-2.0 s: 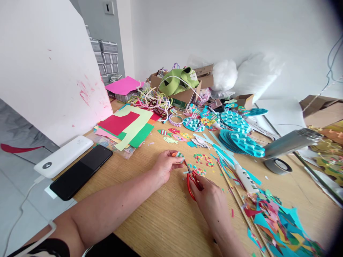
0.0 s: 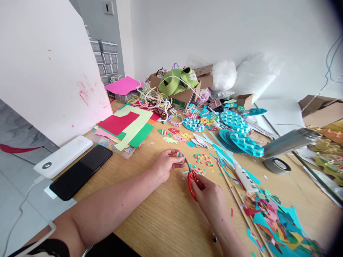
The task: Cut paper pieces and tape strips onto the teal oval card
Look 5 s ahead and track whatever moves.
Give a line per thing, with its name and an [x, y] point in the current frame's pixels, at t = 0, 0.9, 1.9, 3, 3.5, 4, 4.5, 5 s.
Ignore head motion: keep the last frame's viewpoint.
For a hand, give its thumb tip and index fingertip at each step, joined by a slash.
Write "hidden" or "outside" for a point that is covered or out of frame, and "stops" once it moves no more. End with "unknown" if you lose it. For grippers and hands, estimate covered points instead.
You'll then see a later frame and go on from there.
right hand: [189, 177]/[190, 183] [191, 178]/[192, 180] stops

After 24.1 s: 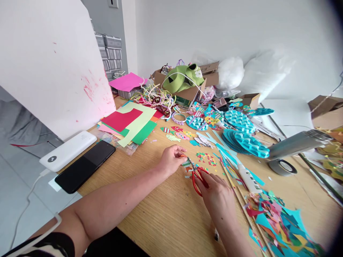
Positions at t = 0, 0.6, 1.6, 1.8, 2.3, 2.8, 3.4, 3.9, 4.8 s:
red-handled scissors: [197, 175] [196, 175] [207, 175] [199, 174] [187, 182] [185, 188] stops
small striped paper cutout: [186, 161] [186, 161] [192, 167] [192, 168] [178, 148] [195, 166] [198, 172] [198, 173] [197, 168]
left hand: [188, 159]/[187, 152] [187, 159]/[188, 153] [196, 167]/[192, 157] [200, 174]/[197, 162] [179, 149]/[176, 142] [197, 166]/[195, 154] [199, 173]/[199, 160] [206, 177]/[199, 175] [202, 168]/[196, 172]
right hand: [197, 175]/[196, 176] [196, 175]/[196, 175] [197, 172]/[198, 171] [196, 172]/[199, 169] [188, 182]/[186, 179] [197, 172]/[205, 161] [203, 170]/[204, 164] [202, 171]/[201, 166] [201, 174]/[198, 173]

